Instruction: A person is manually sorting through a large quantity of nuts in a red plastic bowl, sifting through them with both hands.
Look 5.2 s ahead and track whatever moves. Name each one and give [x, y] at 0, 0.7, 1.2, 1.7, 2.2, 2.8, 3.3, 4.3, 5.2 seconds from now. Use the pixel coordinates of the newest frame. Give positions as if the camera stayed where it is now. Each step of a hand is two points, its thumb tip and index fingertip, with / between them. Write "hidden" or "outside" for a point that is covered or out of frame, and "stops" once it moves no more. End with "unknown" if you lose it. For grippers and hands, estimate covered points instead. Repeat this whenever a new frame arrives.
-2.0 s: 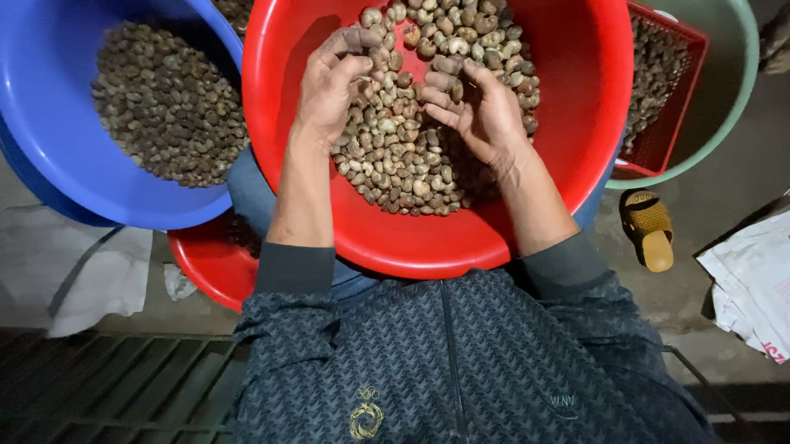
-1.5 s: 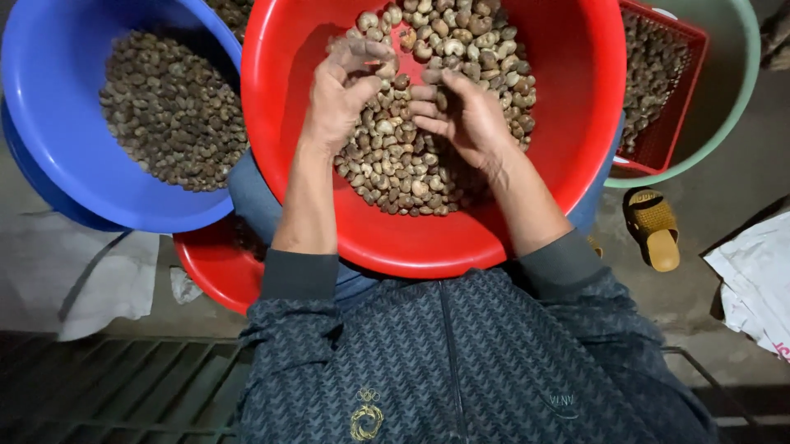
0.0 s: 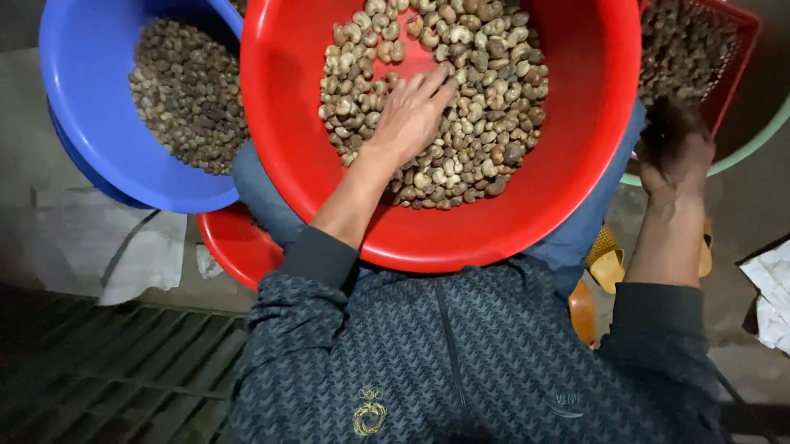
left hand: [429, 103]/[450, 83] [420, 115]/[455, 81] [379, 96]/[378, 81] [364, 83]/[370, 65] [365, 83]/[374, 64] [370, 89]/[376, 67] [391, 96]/[400, 62] [377, 79]/[370, 41] [373, 85]/[368, 51]
right hand: [677, 105]/[668, 104] [688, 108]/[711, 102] [730, 84]/[740, 58] [446, 112]/[429, 85] [401, 88]/[398, 62] [451, 84]/[449, 69] [406, 85]/[406, 74] [431, 94]/[418, 50] [406, 81]/[387, 48]

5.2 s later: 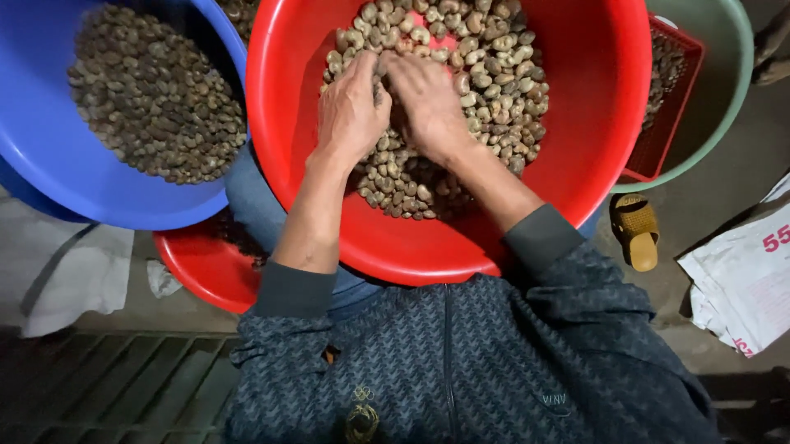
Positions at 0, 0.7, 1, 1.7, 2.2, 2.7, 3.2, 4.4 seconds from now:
left hand: [376, 95]/[374, 60] [380, 89]/[382, 72] [388, 80]/[386, 53] [371, 87]/[383, 74] [376, 91]/[388, 83] [375, 98]/[390, 86] [396, 102]/[401, 93] [392, 81]/[382, 66]
right hand: [409, 93]/[391, 57] [431, 47]/[431, 36] [406, 78]/[405, 63] [381, 130]/[390, 83] [456, 53]/[456, 27] [461, 84]/[452, 63] [458, 70]/[464, 36] [416, 96]/[416, 86]

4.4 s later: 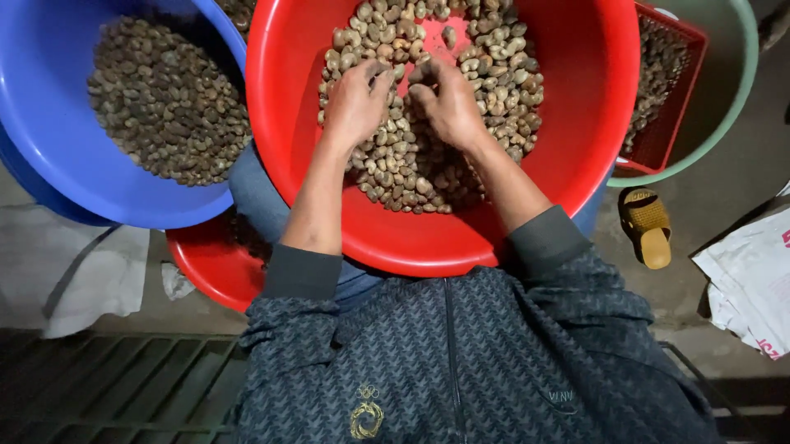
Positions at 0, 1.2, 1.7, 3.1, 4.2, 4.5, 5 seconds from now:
handful of dark cashew nuts: hidden [385, 106] [360, 79] [370, 55] [364, 54] [366, 49] [369, 56]
left hand: [390, 75]/[381, 63] [396, 79]/[404, 62] [365, 46]/[362, 40] [387, 59]/[385, 42] [373, 51]/[370, 36] [375, 54]/[364, 35] [378, 55]/[364, 33]
right hand: [415, 90]/[415, 80] [427, 86]/[428, 64] [402, 156]/[377, 127] [438, 80]/[434, 60] [370, 135]/[385, 82] [426, 69]/[420, 55] [428, 44]/[428, 31]

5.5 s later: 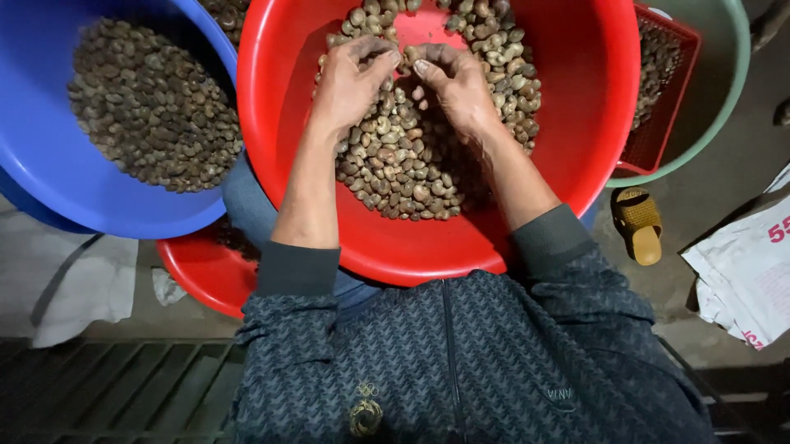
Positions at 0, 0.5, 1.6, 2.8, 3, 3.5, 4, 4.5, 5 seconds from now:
handful of dark cashew nuts: [370, 68] [370, 62] [358, 78] [365, 91] [370, 90] [341, 59] [416, 98] [605, 120] [668, 160]
left hand: [397, 62]/[394, 48] [397, 60]/[391, 54] [379, 90]/[390, 87] [387, 72]/[393, 60] [396, 83]/[401, 75] [328, 23]/[351, 37] [418, 75]/[421, 73] [415, 92]/[425, 83] [429, 111]/[425, 94]
right hand: [417, 68]/[409, 53] [418, 89]/[420, 73] [411, 283]/[407, 270] [407, 99]/[416, 70] [399, 93]/[410, 76] [360, 168]/[375, 113] [470, 96]/[414, 103] [655, 79]/[593, 83] [699, 132]/[689, 125]

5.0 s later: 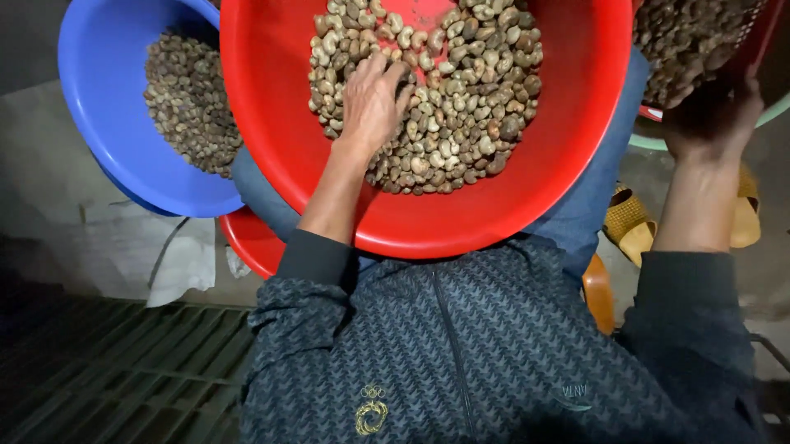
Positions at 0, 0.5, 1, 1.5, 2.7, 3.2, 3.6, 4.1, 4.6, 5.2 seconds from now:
handful of dark cashew nuts: hidden hidden hidden hidden [332, 77] [335, 80] [331, 80] [333, 39] [343, 22] [331, 39]
left hand: [409, 87]/[403, 71] [381, 65]/[385, 54] [341, 66]/[346, 42] [335, 67]/[338, 44] [331, 75]/[332, 43] [330, 65]/[336, 51] [326, 61]/[330, 49] [343, 41]/[342, 25] [344, 26]/outside [333, 20]/[340, 1]
right hand: [745, 63]/[727, 56] [726, 54]/[748, 40] [517, 60]/[509, 39] [420, 108]/[419, 66] [384, 95]/[390, 47] [373, 58]/[383, 7] [349, 79]/[359, 25] [359, 151]/[361, 105] [366, 163]/[362, 112] [364, 90]/[365, 74]

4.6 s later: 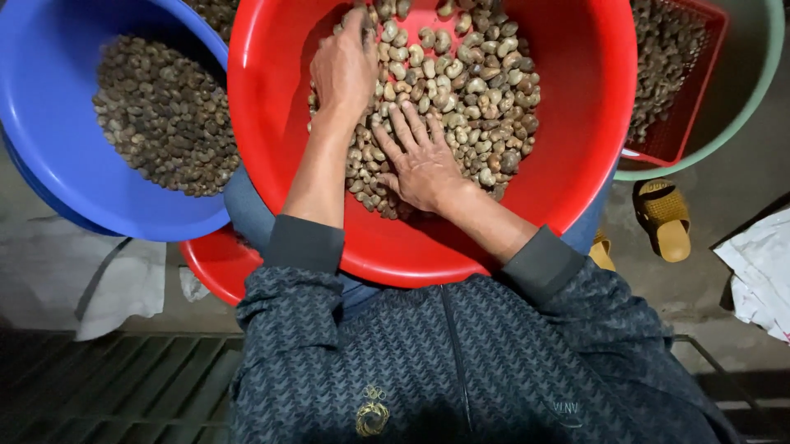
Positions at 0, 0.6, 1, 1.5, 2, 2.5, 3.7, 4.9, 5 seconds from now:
handful of dark cashew nuts: [367, 35] [364, 51] [348, 61] [359, 59] [390, 63] hidden hidden [318, 61] [317, 68]
left hand: [367, 39]/[361, 9] [369, 34]/[377, 16] [350, 30]/[364, 23] [366, 63]/[366, 47] [389, 72]/[383, 56] [406, 70]/[411, 47] [402, 62]/[399, 63] [308, 25]/[325, 43] [309, 26]/[325, 49]
right hand: [379, 176]/[378, 125] [397, 105]/[400, 89] [429, 18]/outside [423, 9]/outside [450, 55]/[442, 28] [473, 53]/[464, 38] [464, 57]/[456, 39] [431, 65]/[434, 29] [435, 78]/[433, 49]

